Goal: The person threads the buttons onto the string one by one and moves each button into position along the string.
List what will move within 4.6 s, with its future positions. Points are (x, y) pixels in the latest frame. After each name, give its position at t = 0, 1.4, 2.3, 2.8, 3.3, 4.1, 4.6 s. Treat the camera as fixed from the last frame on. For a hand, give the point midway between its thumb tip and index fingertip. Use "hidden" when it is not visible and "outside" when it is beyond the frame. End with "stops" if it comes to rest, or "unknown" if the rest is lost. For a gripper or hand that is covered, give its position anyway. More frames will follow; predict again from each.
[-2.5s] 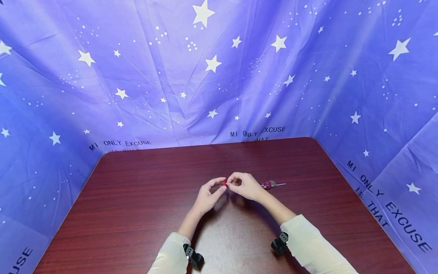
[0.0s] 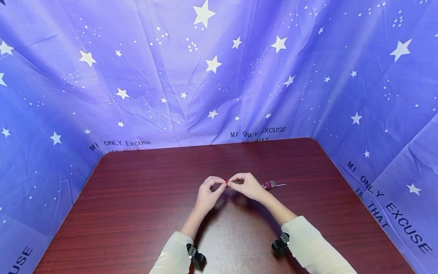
red button: (226, 182) (225, 185) (232, 185) (235, 185) (239, 185) (246, 185) (248, 185)
pale purple string with threaded buttons: (265, 186) (264, 186) (269, 184) (270, 184) (232, 185) (239, 185) (241, 185)
right hand: (231, 185) (228, 187) (235, 186) (238, 185) (242, 186) (249, 187) (251, 187)

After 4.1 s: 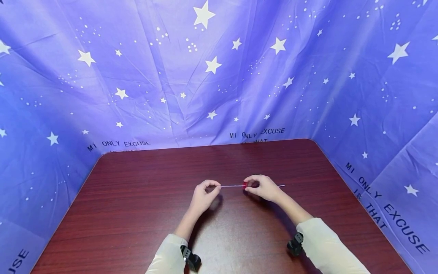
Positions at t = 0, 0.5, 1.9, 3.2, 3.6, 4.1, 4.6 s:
red button: (245, 186) (247, 186) (247, 186) (247, 187) (247, 188) (247, 188) (237, 189)
pale purple string with threaded buttons: (238, 186) (240, 186) (241, 187) (252, 186) (252, 187) (252, 187) (242, 188)
left hand: (223, 188) (223, 188) (223, 189) (222, 190) (221, 190) (217, 191) (205, 192)
right hand: (248, 188) (250, 188) (250, 188) (252, 188) (271, 182) (278, 186) (269, 186)

